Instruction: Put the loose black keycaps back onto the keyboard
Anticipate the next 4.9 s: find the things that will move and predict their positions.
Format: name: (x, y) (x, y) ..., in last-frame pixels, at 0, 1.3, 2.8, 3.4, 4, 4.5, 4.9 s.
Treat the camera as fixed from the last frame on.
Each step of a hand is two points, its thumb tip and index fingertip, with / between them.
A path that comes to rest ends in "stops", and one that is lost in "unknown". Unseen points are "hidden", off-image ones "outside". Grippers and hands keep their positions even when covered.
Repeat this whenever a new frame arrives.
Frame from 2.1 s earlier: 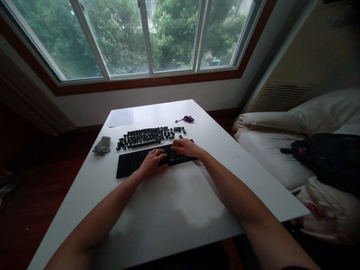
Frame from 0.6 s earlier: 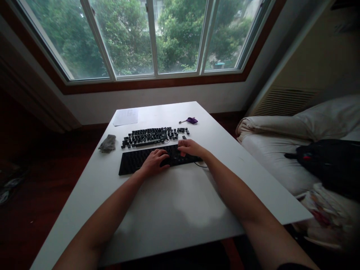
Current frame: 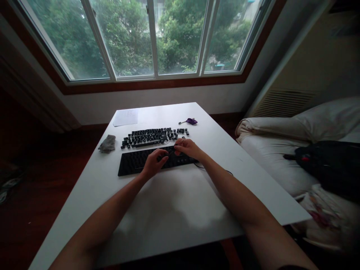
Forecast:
wire keycap puller: (174, 149) (171, 150) (169, 146) (168, 152) (167, 153) (166, 153) hidden
black keycap: hidden (168, 154) (160, 149) (164, 152) (164, 153) (163, 153) (167, 141)
left hand: (167, 157)/(168, 154) (166, 157)/(167, 154) (159, 150)/(162, 149) (163, 155)/(161, 151) (163, 157)/(163, 153) (162, 158)/(163, 153) (164, 162)/(166, 159)
right hand: (175, 148)/(176, 148) (171, 147)/(172, 149) (175, 145)/(174, 145) (170, 155)/(168, 153) (168, 157)/(166, 152) (168, 155)/(166, 151) (171, 143)/(170, 139)

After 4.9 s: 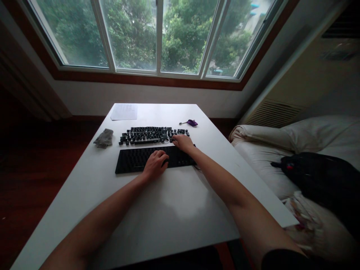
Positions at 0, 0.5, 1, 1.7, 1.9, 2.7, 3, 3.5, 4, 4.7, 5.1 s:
wire keycap puller: hidden hidden hidden (185, 148) (183, 152) (178, 158) (185, 159) (184, 154) (179, 155) (186, 155) (192, 151)
black keycap: hidden hidden hidden hidden hidden hidden (177, 163) (174, 158) (169, 158) (172, 144) (175, 138)
left hand: (167, 162)/(169, 159) (166, 163)/(168, 160) (166, 164)/(168, 160) (167, 164)/(168, 161) (168, 163)/(167, 161) (170, 166)/(171, 160) (173, 169)/(175, 164) (172, 163)/(174, 158) (168, 160)/(170, 156) (170, 144)/(172, 143) (175, 140)/(175, 137)
right hand: (174, 142)/(173, 139) (172, 142)/(171, 139) (185, 136)/(185, 135) (187, 145)/(186, 146) (184, 150)/(183, 150) (180, 160)/(180, 161) (188, 157)/(187, 158) (190, 153)/(188, 151) (184, 155)/(183, 154) (192, 153)/(190, 154) (199, 148)/(197, 150)

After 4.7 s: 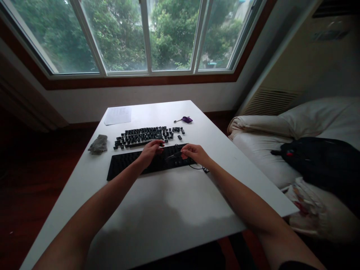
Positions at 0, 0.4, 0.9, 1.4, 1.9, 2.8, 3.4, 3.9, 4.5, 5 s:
wire keycap puller: (178, 154) (184, 149) (184, 148) (184, 148) (183, 148) (180, 143) (174, 145) (170, 151) (177, 150) (173, 153)
black keycap: (163, 144) (167, 138) (170, 137) (171, 139) hidden hidden hidden hidden hidden hidden
left hand: (161, 145)/(164, 143) (167, 140)/(167, 137) (170, 140)/(171, 138) (171, 141)/(172, 140) (170, 153)/(172, 150) (158, 165)/(163, 156) (158, 165)/(163, 156) (157, 165)/(163, 156) (162, 162)/(164, 153) (162, 161)/(166, 158)
right hand: (183, 151)/(182, 152) (190, 146)/(189, 147) (190, 146)/(189, 147) (190, 146)/(189, 148) (190, 145)/(189, 147) (185, 138)/(185, 137) (173, 141)/(176, 143) (169, 149)/(172, 150) (181, 143)/(183, 146) (175, 149)/(176, 152)

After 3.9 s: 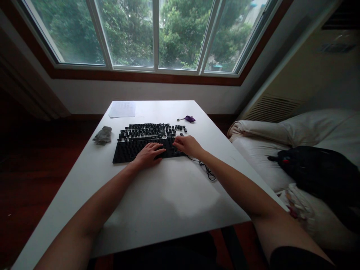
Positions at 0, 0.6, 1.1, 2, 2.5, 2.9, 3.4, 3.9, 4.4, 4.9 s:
wire keycap puller: (175, 146) (182, 145) (178, 148) (175, 149) (176, 148) (179, 149) (182, 150) stops
black keycap: hidden (173, 151) (170, 152) (167, 149) (159, 141) (167, 135) (177, 133) stops
left hand: (161, 158)/(167, 150) (166, 156)/(168, 148) (166, 154)/(170, 152) (165, 151)/(169, 151) (157, 145)/(159, 142) (165, 138)/(166, 136) (176, 136)/(178, 134) stops
right hand: (174, 144)/(177, 145) (187, 139)/(187, 142) (181, 144)/(181, 147) (180, 145)/(180, 150) (180, 144)/(181, 148) (183, 147)/(183, 150) (186, 148)/(186, 151) stops

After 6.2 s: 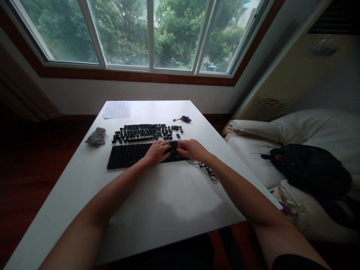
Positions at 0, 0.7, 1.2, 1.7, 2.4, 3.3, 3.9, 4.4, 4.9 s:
wire keycap puller: (177, 151) (178, 152) (183, 145) (177, 142) (182, 146) (186, 147) stops
black keycap: hidden hidden (173, 151) (167, 143) (168, 138) (177, 135) stops
left hand: (170, 154)/(172, 149) (170, 154)/(172, 149) (171, 152)/(173, 148) (166, 147)/(168, 144) (166, 141)/(169, 139) (175, 138)/(178, 135) (178, 137)/(180, 137) (177, 137)/(179, 138) (180, 138)/(179, 138)
right hand: (179, 150)/(181, 151) (180, 150)/(182, 152) (187, 141)/(189, 143) (179, 137)/(180, 140) (187, 141)/(188, 145) (191, 143)/(191, 146) stops

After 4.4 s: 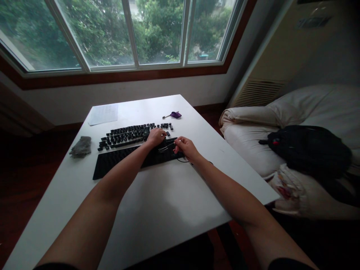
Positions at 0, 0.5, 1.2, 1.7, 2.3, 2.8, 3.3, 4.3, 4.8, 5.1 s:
wire keycap puller: (170, 146) (170, 146) (170, 147) (171, 146) (171, 146) (171, 146) (171, 147) (174, 145) (176, 139) (180, 140)
right hand: (175, 141)/(177, 143) (175, 141)/(177, 143) (174, 142)/(176, 144) (175, 141)/(177, 143) (174, 142)/(176, 144) (174, 143)/(176, 144) (175, 143)/(176, 144) (178, 140)/(179, 141) (181, 138)/(181, 136) (183, 135)/(183, 137)

